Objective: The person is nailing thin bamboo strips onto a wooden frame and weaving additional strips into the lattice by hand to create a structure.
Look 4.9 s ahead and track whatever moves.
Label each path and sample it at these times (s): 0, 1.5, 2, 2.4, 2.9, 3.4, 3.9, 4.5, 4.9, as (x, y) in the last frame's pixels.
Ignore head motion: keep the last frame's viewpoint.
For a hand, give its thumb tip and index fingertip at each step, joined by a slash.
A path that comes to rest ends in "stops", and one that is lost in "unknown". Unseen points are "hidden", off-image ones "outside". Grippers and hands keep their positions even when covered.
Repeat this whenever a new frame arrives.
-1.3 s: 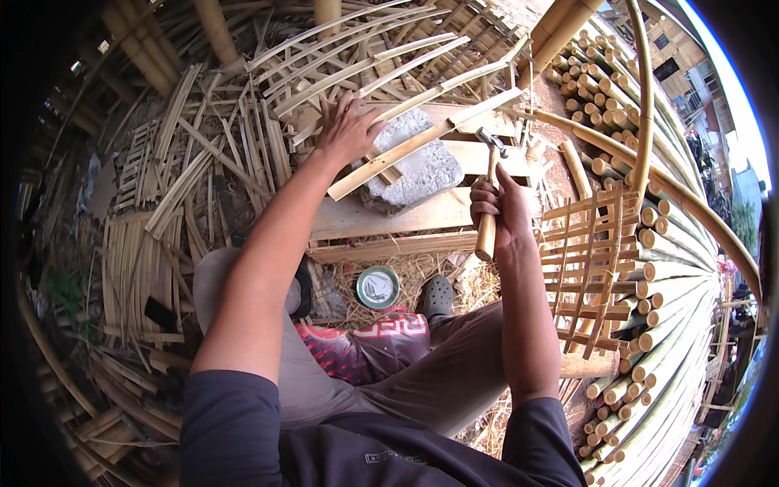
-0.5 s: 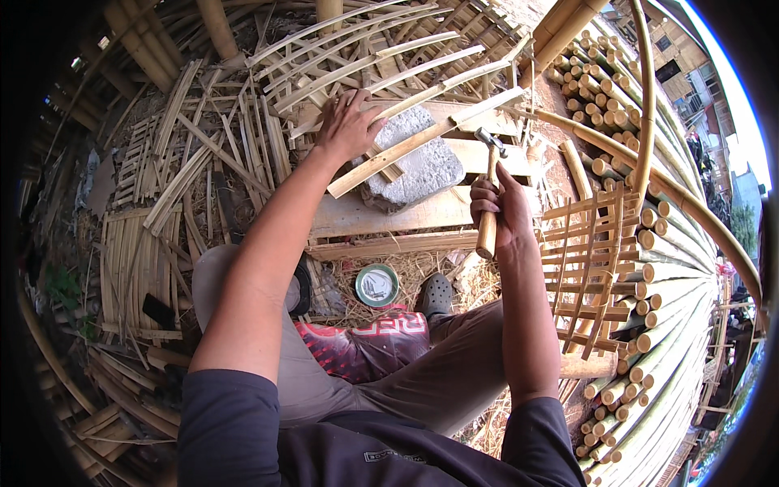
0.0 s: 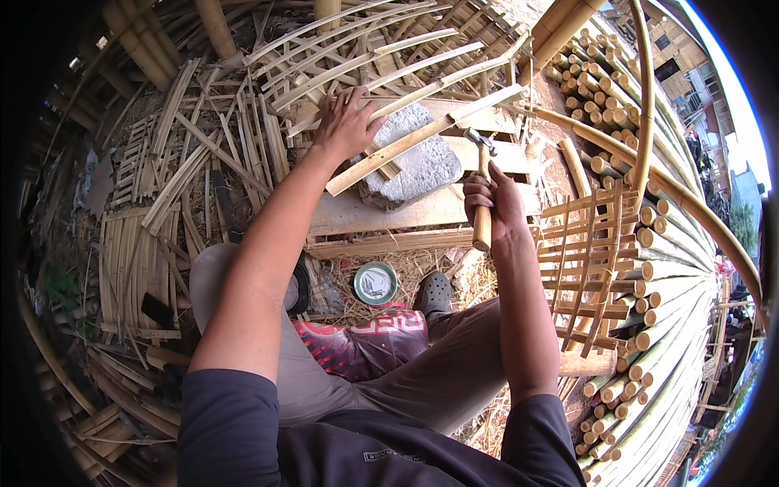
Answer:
wooden-handled hammer: (483, 186) (475, 208) (462, 215) (457, 228) (399, 266) (394, 249) (381, 248) (388, 263) (437, 243)
bamboo slat frame with crossbar: (387, 67) (376, 68) (372, 70) (377, 68) (369, 69) (373, 66) stops
left hand: (383, 117)/(378, 100) (332, 107)/(314, 117) (335, 97)/(317, 110) (335, 99)/(317, 113) (336, 93)/(319, 108) (334, 94)/(314, 108) (333, 96)/(312, 107) stops
right hand: (492, 160)/(488, 180) (483, 181)/(478, 201) (470, 189)/(465, 208) (460, 201)/(455, 223) (387, 256)/(397, 277) (378, 256)/(390, 257) (366, 252)/(380, 254) (371, 264)/(381, 268) (444, 265)/(442, 263)

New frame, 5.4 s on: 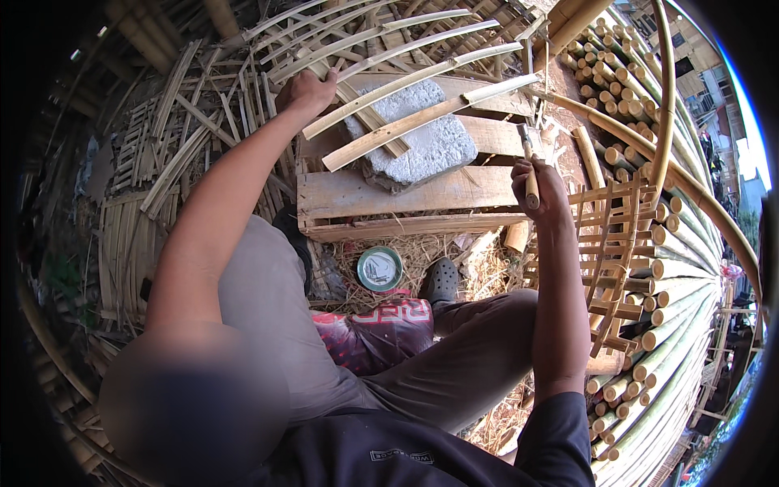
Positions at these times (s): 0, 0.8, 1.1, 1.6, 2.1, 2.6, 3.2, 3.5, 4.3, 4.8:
wooden-handled hammer: (531, 167) (504, 151) (501, 153) (498, 157) (508, 184) (464, 217) (470, 214) (474, 212) (511, 183) (482, 209)
bamboo slat frame with crossbar: (381, 37) (380, 39) (381, 39) (376, 38) (375, 41) (380, 37) (381, 38) (342, 38) (324, 32) (321, 35)
left hand: (340, 69)/(311, 82) (337, 69)/(309, 85) (337, 69)/(312, 87) (333, 69)/(310, 89) (334, 69)/(310, 86) (332, 70)/(310, 90) (336, 66)/(315, 92) (324, 45)/(319, 74) (302, 82)/(300, 91) (301, 82)/(300, 92)
right hand: (530, 153)/(526, 160) (510, 142)/(506, 151) (508, 143)/(497, 148) (504, 145)/(499, 154) (513, 172)/(494, 173) (460, 204)/(448, 206) (473, 200)/(451, 199) (475, 196)/(457, 197) (507, 171)/(502, 174) (484, 202)/(495, 212)

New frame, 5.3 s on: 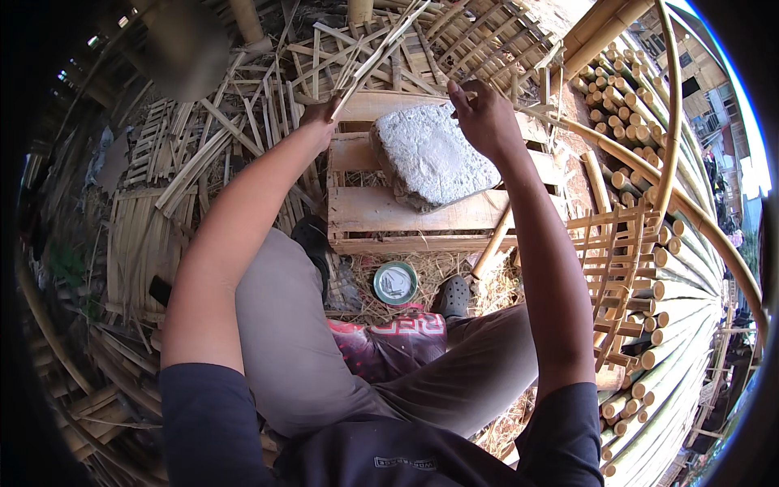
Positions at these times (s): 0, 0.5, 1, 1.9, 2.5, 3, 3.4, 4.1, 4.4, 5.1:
bamboo slat frame with crossbar: (375, 51) (363, 64) (359, 64) outside outside outside (415, 25) (427, 38) (432, 42) (436, 31)
left hand: (334, 97)/(331, 117) (344, 105)/(342, 128) (349, 118)/(358, 127) (352, 57)/(352, 74) (319, 41)/(326, 64) (294, 47)/(288, 69) (316, 64)/(297, 92) (316, 67)/(299, 91) (320, 68)/(301, 94) (317, 65)/(308, 84)
right hand: (441, 86)/(457, 94) (383, 73)/(387, 78) (405, 96)/(402, 98) (448, 146)/(471, 136) (430, 174)/(482, 151) (464, 171)/(487, 139) (494, 160)/(487, 145) (499, 162)/(474, 153) (491, 175)/(481, 150) (483, 171)/(501, 179)

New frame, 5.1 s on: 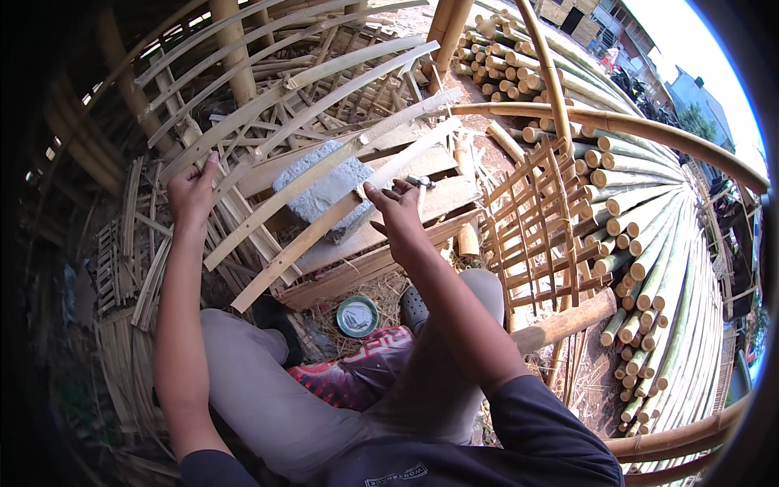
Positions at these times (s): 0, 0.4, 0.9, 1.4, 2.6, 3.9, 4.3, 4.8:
bamboo slat frame with crossbar: (292, 90) (286, 95) (288, 110) (298, 110) (290, 113) (283, 115) (282, 115) (292, 116)
left hand: (214, 156)/(215, 173) (216, 163)/(214, 190) (224, 164)/(216, 194) (231, 159)/(226, 187) (237, 160)/(231, 170) (225, 163)/(218, 189) (223, 164)/(221, 182) (219, 157)/(202, 179)
right hand: (366, 184)/(393, 184) (334, 217)/(339, 219) (324, 227)/(327, 228) (318, 233)/(322, 238) (311, 254)/(319, 241) (320, 306)/(320, 275) (322, 314)/(317, 282) (362, 339)/(326, 313)

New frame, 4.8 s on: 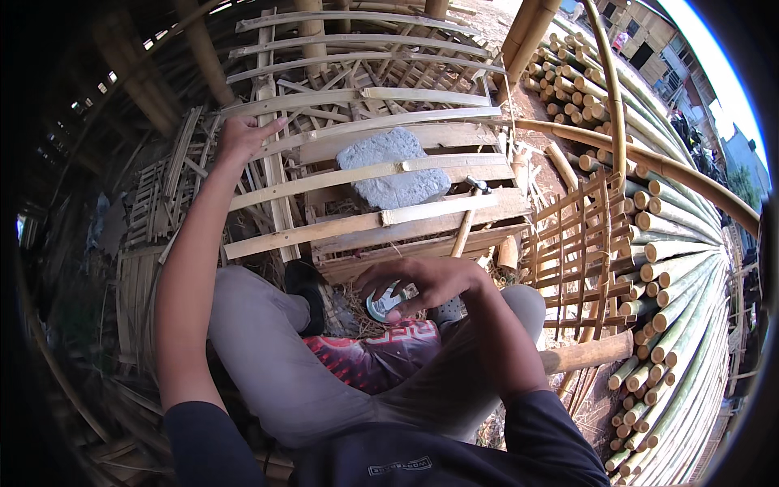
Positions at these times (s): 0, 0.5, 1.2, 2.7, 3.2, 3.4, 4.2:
bamboo slat frame with crossbar: (362, 97) (353, 106) (379, 215) (364, 208) (365, 214) (368, 209) (373, 214)
left hand: (283, 122)/(261, 140) (258, 50)/(231, 45) (338, 161)/(329, 137) (304, 115)/(297, 99) (241, 142)/(251, 151) (241, 140)/(249, 150) (250, 133)/(245, 156)
right hand: (392, 321)/(362, 290) (489, 313)/(425, 263) (511, 186)/(589, 171) (486, 170)/(506, 168) (492, 168)/(514, 160) (497, 170)/(515, 166) (506, 173)/(522, 174)

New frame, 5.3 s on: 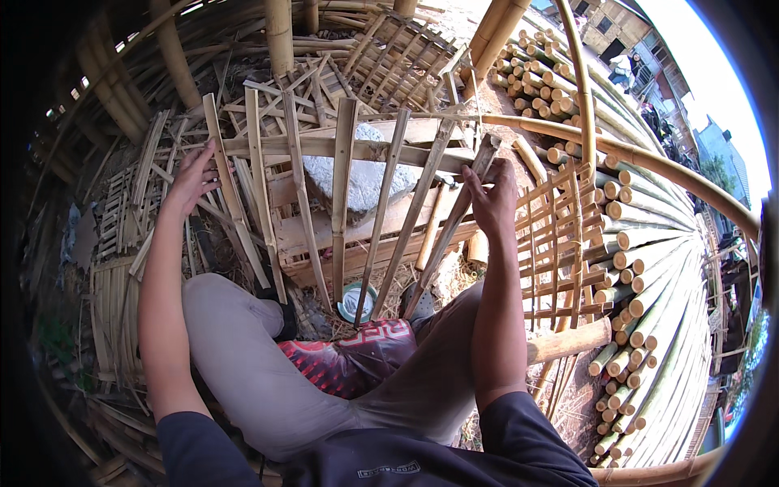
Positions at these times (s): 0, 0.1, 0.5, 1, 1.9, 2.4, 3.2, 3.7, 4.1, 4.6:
bamboo slat frame with crossbar: (340, 207) (340, 210) (346, 214) (387, 189) (403, 198) hidden hidden hidden hidden (368, 204)
left hand: (212, 140)/(218, 150) (209, 151)/(215, 159) (203, 323)/(197, 326) (222, 352)/(217, 356) (231, 298)/(223, 304) (234, 292)/(230, 301) (239, 292)/(231, 299) (239, 292)/(233, 297) (241, 286)/(232, 292) (219, 285)/(221, 290)
right hand: (465, 170)/(487, 167) (461, 175)/(482, 170) (468, 169)/(482, 167) (486, 160)/(507, 156) (505, 166)/(517, 157) unknown

